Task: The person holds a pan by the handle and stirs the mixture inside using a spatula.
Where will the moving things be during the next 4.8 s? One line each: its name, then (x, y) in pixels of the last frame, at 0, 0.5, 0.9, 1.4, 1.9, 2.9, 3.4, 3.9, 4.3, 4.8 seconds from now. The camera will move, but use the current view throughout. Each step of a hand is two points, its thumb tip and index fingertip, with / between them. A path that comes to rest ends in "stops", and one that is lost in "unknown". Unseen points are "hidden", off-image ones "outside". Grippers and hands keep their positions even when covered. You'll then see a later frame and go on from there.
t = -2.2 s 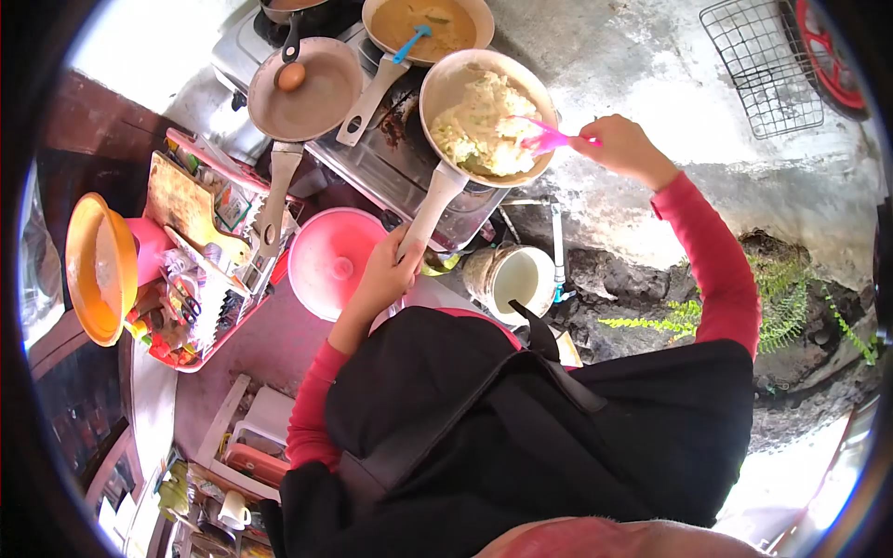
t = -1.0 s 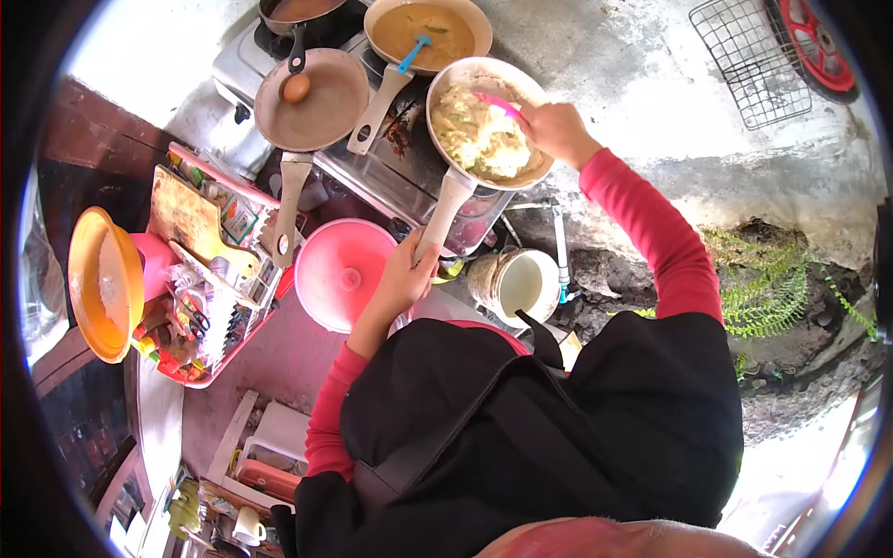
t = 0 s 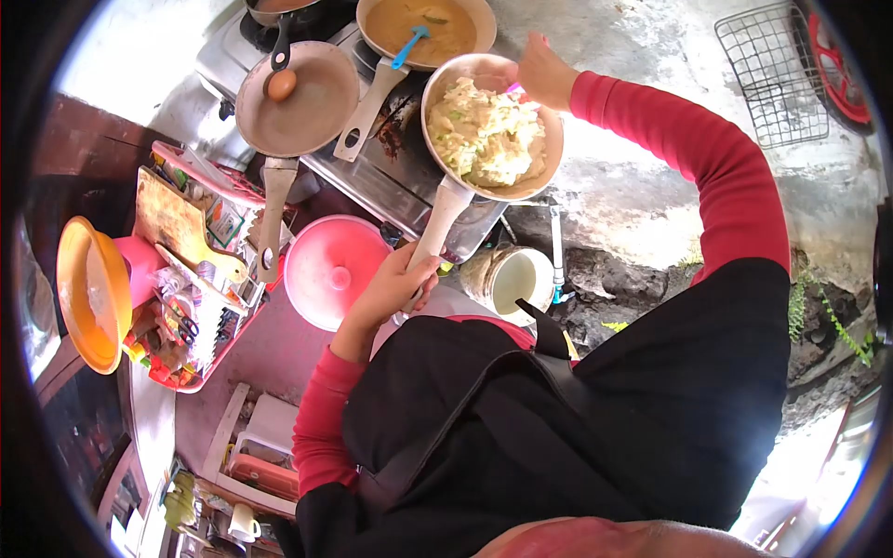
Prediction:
pink spatula: (513, 89) (533, 117) (523, 98) (546, 144) (531, 160) (513, 137) (497, 115) (511, 112) (552, 134) (569, 124)
right hand: (534, 76)/(547, 79) (549, 110)/(557, 106) (540, 94)/(547, 91) (559, 143)/(564, 133) (539, 156)/(556, 150) (534, 122)/(542, 112) (513, 96)/(532, 86) (528, 105)/(556, 115) (571, 141)/(600, 176) (587, 124)/(606, 140)

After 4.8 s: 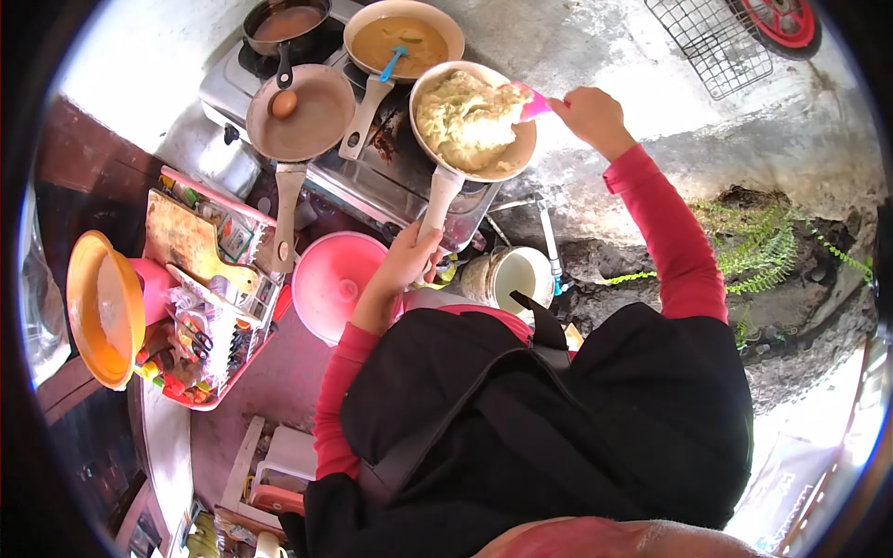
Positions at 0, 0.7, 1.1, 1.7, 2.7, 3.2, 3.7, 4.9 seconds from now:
pink spatula: (534, 105) (531, 85) (522, 106) (525, 100) (499, 117) (476, 104) (483, 85) (516, 124)
right hand: (549, 100)/(568, 113) (543, 79)/(564, 83) (539, 98)/(549, 96) (540, 101)/(548, 109) (537, 111)/(539, 107) (501, 110)/(508, 111) (514, 85)/(515, 85) (529, 126)/(538, 121)

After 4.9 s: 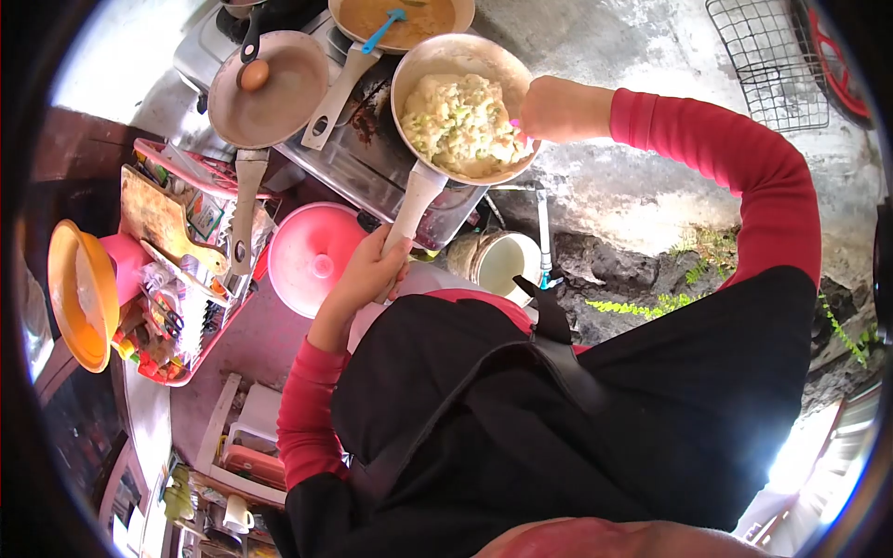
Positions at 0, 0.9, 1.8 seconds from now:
pink spatula: (518, 124) (494, 146) (478, 104)
right hand: (533, 129)/(546, 125) (510, 129)/(533, 124) (489, 85)/(517, 85)

